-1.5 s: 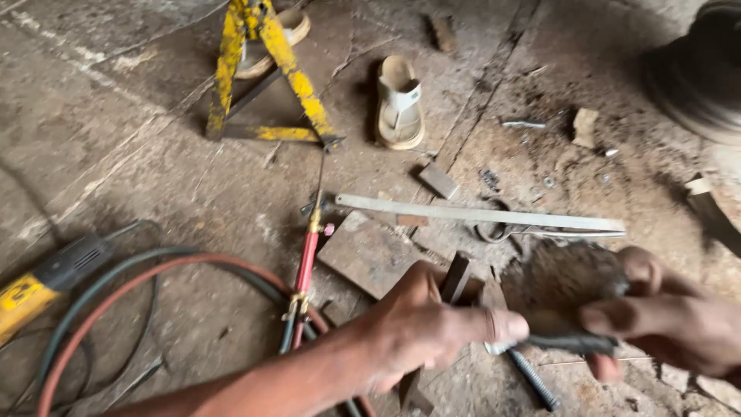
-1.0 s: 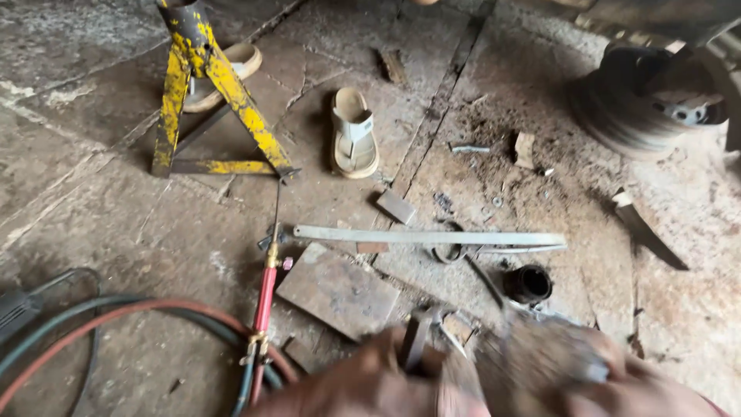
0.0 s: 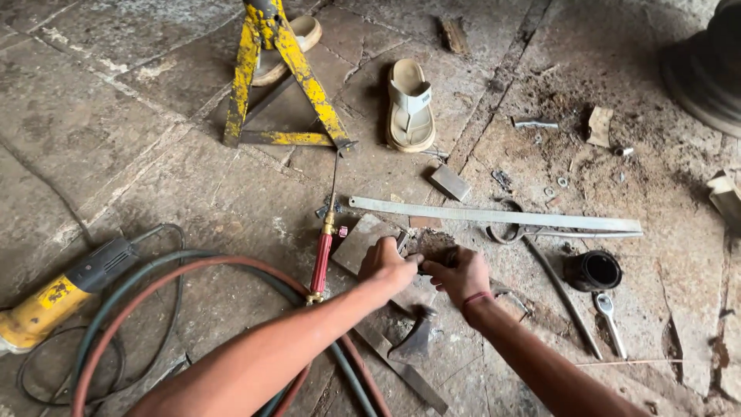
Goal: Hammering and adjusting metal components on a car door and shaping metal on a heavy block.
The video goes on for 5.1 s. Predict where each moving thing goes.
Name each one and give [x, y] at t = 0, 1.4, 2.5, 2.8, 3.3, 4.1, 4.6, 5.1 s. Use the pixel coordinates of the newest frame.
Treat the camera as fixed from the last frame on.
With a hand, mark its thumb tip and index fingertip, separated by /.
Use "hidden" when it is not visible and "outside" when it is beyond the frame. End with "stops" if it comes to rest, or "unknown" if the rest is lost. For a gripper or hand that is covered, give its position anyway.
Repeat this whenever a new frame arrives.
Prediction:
claw hammer with black grip: hidden [421, 293] [419, 284] [423, 292] [427, 295] [421, 306] [421, 309] [451, 294]
steel chisel: [398, 249] [355, 243] [359, 234] [360, 239] [365, 240] [362, 236] [361, 240] hidden
rough-edged sheet metal patch: [431, 250] [387, 245] [388, 234] [385, 242] stops
left hand: [419, 261]/[397, 245] [368, 251]/[353, 243] [366, 253]/[358, 257] [368, 250]/[360, 260] [365, 259]/[358, 264] [366, 250]/[358, 249] stops
right hand: [430, 269]/[434, 260] [424, 303]/[432, 303] [420, 307]/[429, 297] [421, 303]/[428, 300] [425, 307]/[432, 306] [423, 326]/[432, 320] [427, 319]/[435, 316] [445, 303]/[455, 304]

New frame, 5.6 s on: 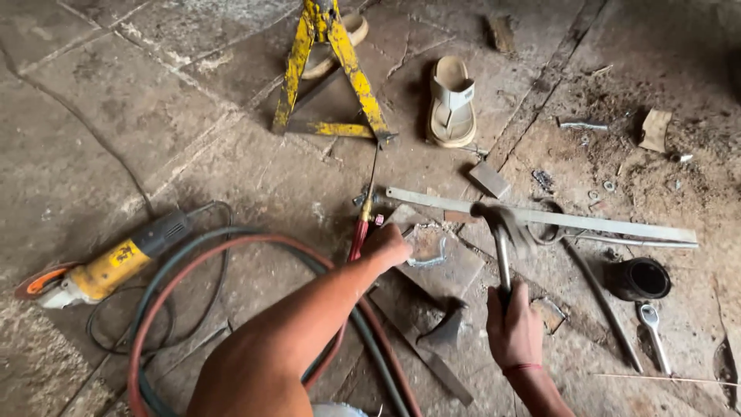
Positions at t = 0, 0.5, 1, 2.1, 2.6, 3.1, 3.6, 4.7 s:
claw hammer with black grip: [506, 285] [493, 305] [481, 292] [543, 354] [540, 328] [536, 297] stops
steel chisel: hidden hidden hidden [391, 249] [427, 234] [411, 230] [415, 229] [410, 226]
small rusty rectangular metal strip: [459, 217] [459, 217] [459, 217] [459, 217] [459, 217] [450, 209] [438, 240] [435, 242]
left hand: [400, 248]/[393, 243] [402, 255]/[397, 255] [402, 253]/[398, 248] [417, 225]/[412, 230] [417, 235]/[416, 236] [405, 240]/[405, 234] [410, 240]/[408, 234] [403, 240]/[400, 234]
right hand: [491, 292]/[504, 294] [484, 313]/[497, 315] [485, 291]/[495, 290] [533, 362]/[544, 364] [514, 255]/[517, 247] [451, 220]/[455, 208] [445, 247]/[444, 246] [427, 269]/[448, 233]

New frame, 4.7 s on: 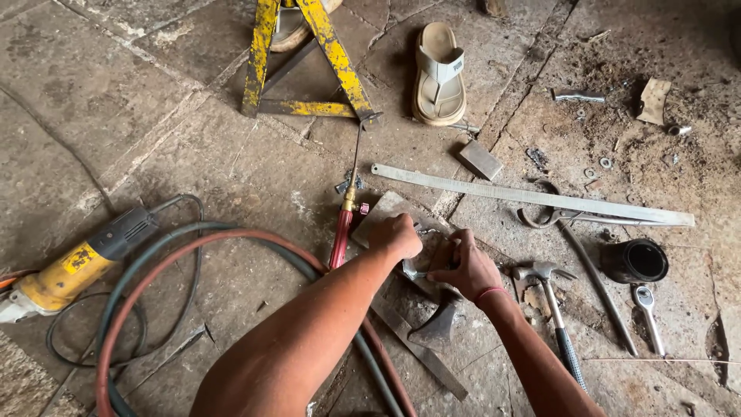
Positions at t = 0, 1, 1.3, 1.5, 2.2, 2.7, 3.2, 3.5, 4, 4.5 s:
small rusty rectangular metal strip: [441, 256] [430, 254] [434, 252] [432, 253] [451, 270] [434, 269] [431, 274] [426, 274] [425, 269] [424, 268]
right hand: [431, 280]/[454, 238] [450, 263]/[449, 256] [450, 258]/[453, 250] [448, 258]/[459, 245] [451, 263]/[452, 262] [444, 279]/[449, 279] [429, 290]/[425, 251] [422, 296]/[426, 254] [415, 292]/[432, 250] [416, 291]/[432, 251]

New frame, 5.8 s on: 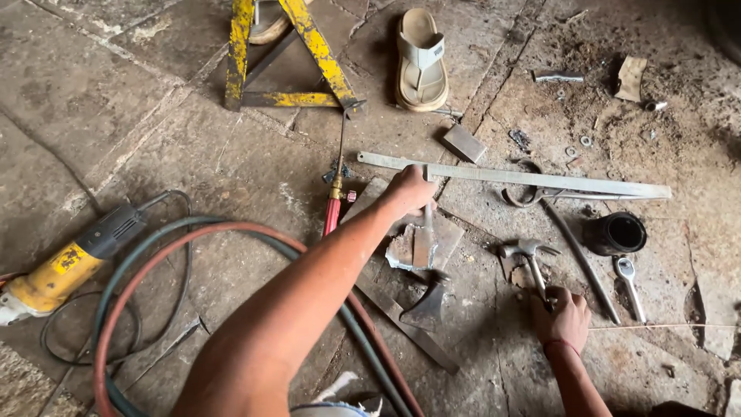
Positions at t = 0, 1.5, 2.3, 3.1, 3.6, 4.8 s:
claw hammer with black grip: [546, 303] [539, 302] [516, 254] [515, 272] [521, 266] [603, 259]
steel chisel: [427, 203] [423, 220] [444, 225] [442, 226] [447, 223] [460, 230]
left hand: [429, 190]/[424, 188] [428, 222]/[426, 216] [444, 223]/[446, 213] [442, 227]/[447, 219] [443, 226]/[448, 215] [459, 230]/[462, 222]
right hand: [532, 299]/[550, 294] [522, 291]/[545, 286] [500, 258]/[503, 259] [508, 274]/[515, 265] [515, 270]/[521, 259] [582, 277]/[585, 270]

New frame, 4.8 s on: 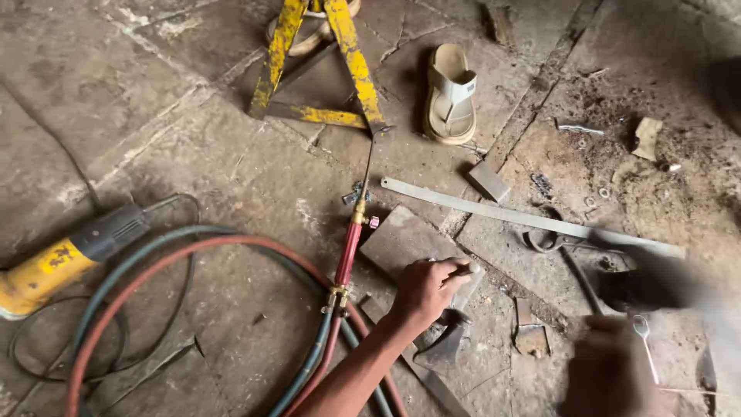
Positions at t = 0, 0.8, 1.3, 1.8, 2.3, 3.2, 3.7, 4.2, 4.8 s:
claw hammer with black grip: [614, 319] [537, 347] [518, 359] [620, 339] [572, 306] [550, 321] [551, 328] [543, 312] [543, 312]
steel chisel: [461, 272] [420, 265] [408, 272] [421, 294] [462, 243] [448, 225] [450, 219] [476, 192] [438, 215]
left hand: [461, 273]/[463, 264] [427, 264]/[421, 269] [437, 269]/[426, 259] [437, 266]/[433, 272] [472, 236]/[477, 233] [459, 228]/[462, 224] [462, 216]/[461, 216] [487, 197]/[480, 197] [410, 247]/[389, 203]
right hand: [591, 334]/[593, 327] [531, 345]/[534, 355] [512, 360]/[515, 370] [607, 345]/[613, 344] [558, 310]/[566, 317] [534, 321]/[538, 332] [537, 326]/[550, 336] [470, 230]/[465, 231] [429, 228]/[429, 225]

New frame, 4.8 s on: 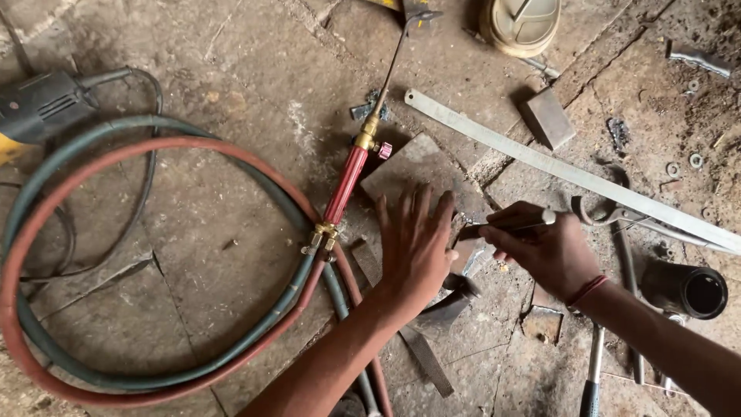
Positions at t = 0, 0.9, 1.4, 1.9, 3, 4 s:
steel chisel: [507, 225] [459, 211] [482, 228] [504, 235] [501, 255] [500, 280]
left hand: [456, 252]/[445, 191] [463, 246]/[443, 188] [467, 247]/[446, 189] [471, 250]/[448, 188] [511, 267]/[507, 245] [512, 279]/[509, 257]
right hand: [490, 239]/[490, 231] [458, 229]/[467, 220] [471, 241]/[480, 233] [487, 247]/[489, 238] [496, 256]/[495, 250] outside/[625, 401]

